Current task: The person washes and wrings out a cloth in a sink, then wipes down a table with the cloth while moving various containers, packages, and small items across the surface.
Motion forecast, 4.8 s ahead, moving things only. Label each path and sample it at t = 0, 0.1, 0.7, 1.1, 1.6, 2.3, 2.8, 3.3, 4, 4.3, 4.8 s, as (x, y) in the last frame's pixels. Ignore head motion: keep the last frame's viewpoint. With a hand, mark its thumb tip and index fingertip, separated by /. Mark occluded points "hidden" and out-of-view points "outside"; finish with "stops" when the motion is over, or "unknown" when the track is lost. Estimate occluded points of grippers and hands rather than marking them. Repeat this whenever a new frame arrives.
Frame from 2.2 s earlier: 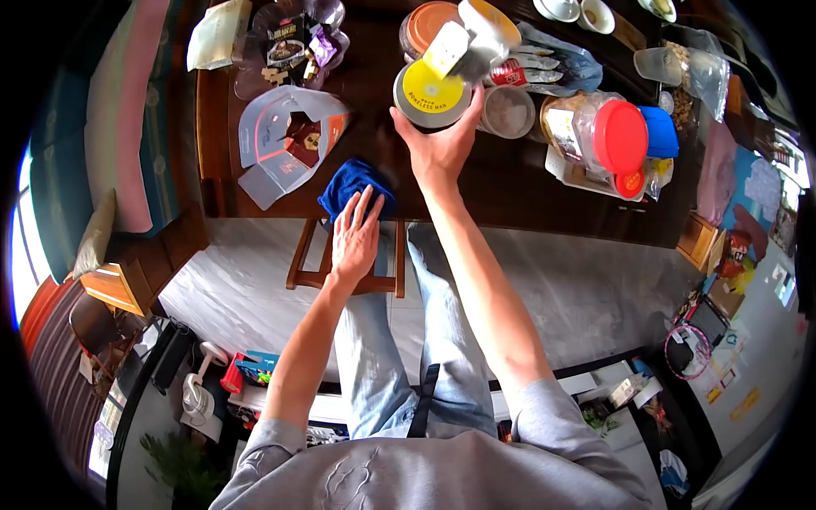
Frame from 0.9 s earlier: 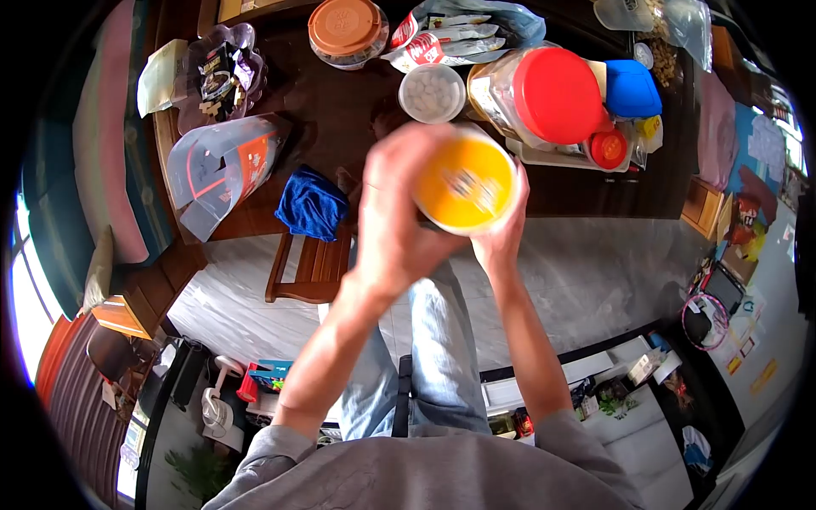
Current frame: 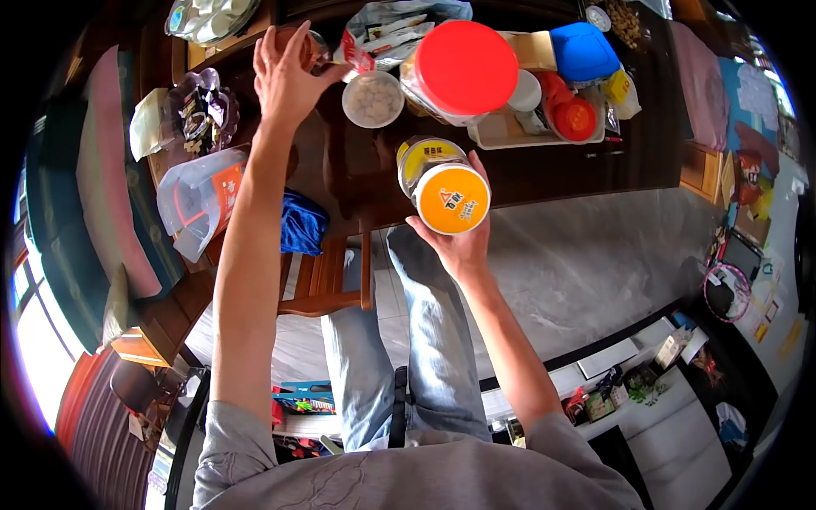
blue cloth: (301, 223) (301, 223) (301, 223) (301, 223) (301, 223) (301, 223) (292, 187) (278, 83) (274, 85) (329, 163) (337, 202)
jar with terracotta-colored lid: (303, 48) (304, 50) (278, 100) (342, 331) (546, 285) (503, 194) hidden hidden hidden hidden hidden
left hand: (348, 66)/(308, 20) (331, 55)/(303, 24) (284, 110)/(268, 67) (360, 396)/(300, 358) (540, 331)/(593, 290) (341, 258)/(341, 234) (322, 193)/(301, 166) (306, 81)/(298, 54) (305, 87)/(286, 64) (361, 178)/(351, 145) (285, 221)/(249, 221)
right hand: (407, 220)/(471, 160) (409, 223)/(475, 164) (412, 228)/(487, 174) (433, 344)/(516, 266) (538, 295)/(543, 264) (465, 207)/(499, 186) (419, 261)/(436, 237) (413, 294)/(416, 275) (350, 233)/(346, 216) (362, 237)/(360, 208) (350, 226)/(347, 193)

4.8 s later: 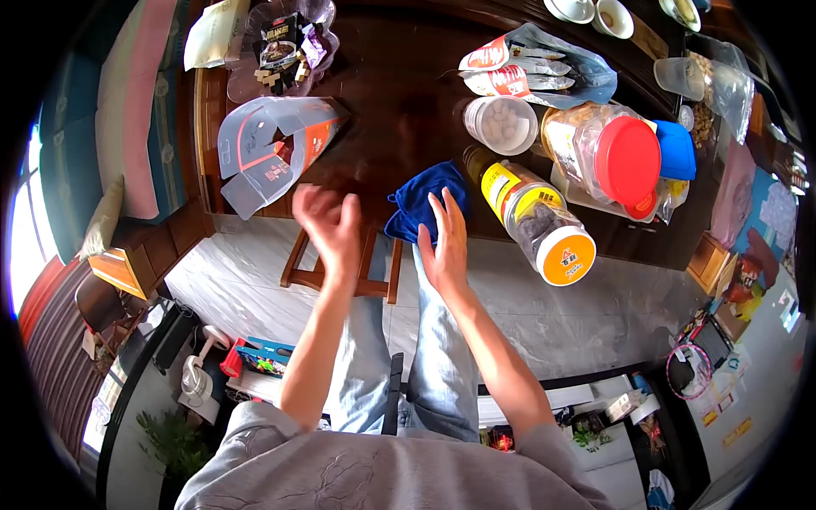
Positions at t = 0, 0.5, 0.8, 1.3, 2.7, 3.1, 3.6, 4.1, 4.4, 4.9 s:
blue cloth: (425, 201) (430, 199) (440, 201) (457, 206) (436, 194) (466, 99) (475, 168) (443, 180) (442, 196) (440, 224)
clear plastic box with orange label: (277, 147) (318, 127) (333, 51) (350, 43) stops
open bag of coffee sachets: (538, 69) (538, 69) (538, 69) (538, 69) (525, 93) (325, 258) (431, 145) (526, 80) (498, 54) (498, 54)
left hand: (355, 200)/(312, 185) (318, 150)/(291, 136) (370, 82)/(313, 69) (491, 170)/(492, 109) (465, 120)/(461, 107) (269, 339)/(263, 332) (322, 246)/(322, 222) (467, 105)/(470, 80) (546, 177)/(569, 94) (548, 160)/(581, 100)

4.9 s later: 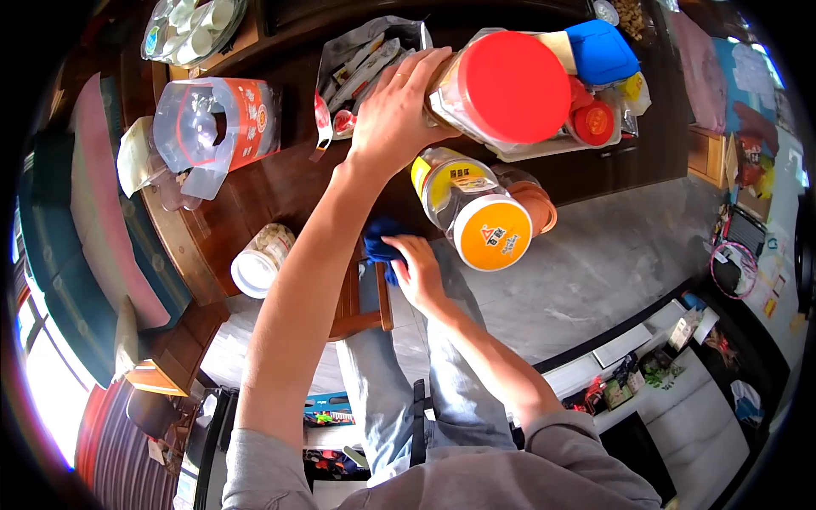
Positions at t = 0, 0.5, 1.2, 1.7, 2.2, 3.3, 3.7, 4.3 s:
blue cloth: (385, 242) (659, 204) (403, 28) (406, 41) (417, 105) (505, 121) (508, 149) (512, 185)
large clear jar with red lid: (501, 89) (497, 98) (443, 130) (444, 74) (367, 169) (409, 109) (442, 124) (465, 106)
left hand: (451, 132)/(446, 50) (452, 134)/(452, 52) (384, 177)/(379, 93) (415, 161)/(382, 42) (377, 189)/(337, 136) (435, 164)/(393, 109) (457, 179)/(434, 122) (460, 158)/(412, 71)
right hand: (398, 260)/(391, 240) (664, 207)/(658, 181) (418, 43)/(422, 19) (411, 49)/(407, 34) (430, 110)/(432, 77) (485, 122)/(478, 81) (470, 160)/(477, 104) (470, 147)/(483, 93)

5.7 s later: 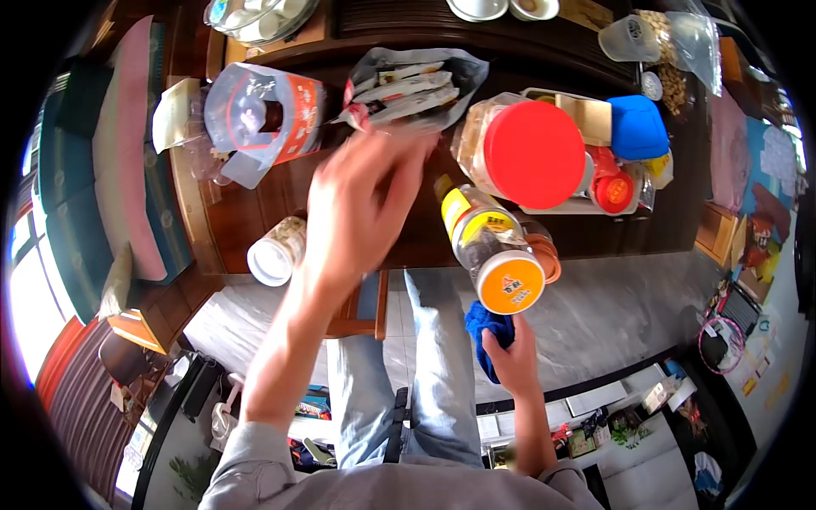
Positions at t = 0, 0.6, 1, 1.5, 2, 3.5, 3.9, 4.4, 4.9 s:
blue cloth: (488, 334) (451, 289) (439, 271) (426, 265) (511, 300) (407, 235) (486, 234) (582, 222) (500, 226)
jar with yellow label and yellow-topped lid: (472, 217) (472, 217) (472, 217) (410, 157) (420, 179) stops
clear jar with orange and white lid: (505, 272) (505, 272) (505, 272) (418, 195) (423, 202) stops
jar with terracotta-colored lid: (542, 252) (542, 252) (542, 252) (542, 252) (525, 249) (477, 203) stops
small clear tub with white lid: (278, 251) (329, 204) (346, 161) (346, 161) (346, 161) (346, 161) hidden hidden hidden
left hand: (411, 156)/(424, 132) (346, 229)/(305, 189) (377, 228)/(351, 200) (390, 222)/(377, 188) (476, 266)/(472, 223) (419, 258)/(415, 229) (493, 252)/(490, 224) (578, 243)/(587, 217) (507, 245)/(507, 216)
right hand: (484, 331)/(494, 303) (450, 277)/(467, 260) (439, 256)/(454, 240) (421, 250)/(438, 213) (510, 276)/(537, 256) (489, 288)/(498, 269) (539, 298)/(544, 279) (612, 284)/(615, 269) (630, 218)/(636, 200)

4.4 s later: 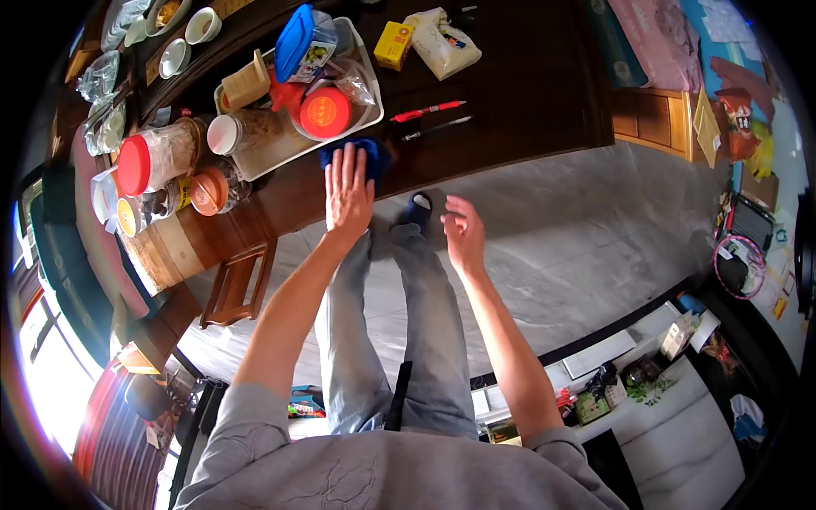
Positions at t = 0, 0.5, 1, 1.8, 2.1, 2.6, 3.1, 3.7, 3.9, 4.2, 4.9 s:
blue cloth: (356, 158) (275, 197) (361, 163) (428, 129) (376, 151) (430, 95) (451, 116) (343, 182) (382, 172) (415, 124) (418, 67)
red pen and black pen: (432, 120) (411, 124) (464, 106) (541, 81) stops
white tissue pack: (442, 43) (442, 43) (442, 43) (442, 43) (432, 36) (498, 14) (544, 33) outside stops
small yellow box: (394, 45) (394, 45) (394, 45) (394, 45) (394, 45) (394, 45) (394, 45) (394, 45) (394, 45) (418, 19) (509, 110)
left hand: (368, 181)/(358, 150) (296, 211)/(277, 186) (376, 179)/(360, 147) (440, 151)/(428, 118) (396, 165)/(375, 138) (449, 113)/(433, 80) (460, 142)/(456, 105) (368, 190)/(342, 170) (398, 193)/(382, 162) (428, 138)/(412, 106) (429, 85)/(428, 52)
right hand: (445, 215)/(449, 195) (430, 127)/(421, 101) (470, 117)/(476, 105) (504, 92)/(509, 68) (443, 70)/(452, 53) (521, 33)/(522, 34) (556, 51)/(562, 47) (397, 92)/(397, 71) (388, 41)/outside (418, 35)/(433, 1) (506, 124)/(524, 87)

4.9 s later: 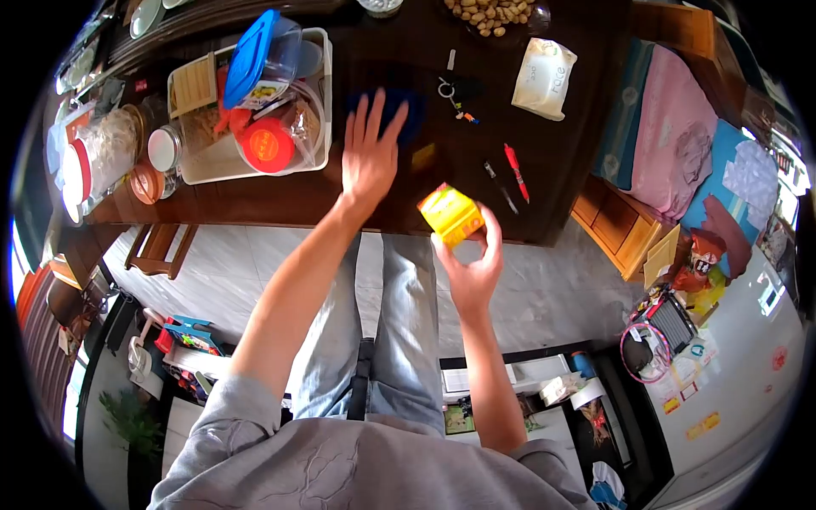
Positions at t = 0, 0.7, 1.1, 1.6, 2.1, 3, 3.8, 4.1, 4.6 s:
blue cloth: (386, 117) (388, 196) (387, 195) (385, 188) (402, 195) (416, 207) (466, 103) (468, 183) (506, 159)
red pen and black pen: (509, 180) (509, 180) (509, 180) (509, 180) (509, 135) (380, 120) stops
white tissue pack: (543, 79) (543, 79) (543, 79) (543, 79) (543, 79) (464, 106) (345, 200) stops
small yellow box: (450, 214) (380, 63) stops
car key with keychain: (456, 91) (456, 91) (448, 96) (352, 114) stops
left hand: (389, 140)/(404, 107) (388, 219)/(409, 192) (386, 218)/(408, 192) (407, 218)/(415, 189) (406, 215)/(422, 188) (428, 232)/(446, 209) (470, 127)/(487, 99) (460, 208)/(485, 188) (494, 170)/(522, 160)
right hand: (437, 236)/(476, 204) (425, 103)/(463, 62) (438, 102)/(448, 95) (433, 137)/(446, 118) (500, 159)/(510, 150) (464, 128)/(479, 120) (480, 202)/(492, 181) (550, 210)/(564, 203) (561, 201)/(557, 198)

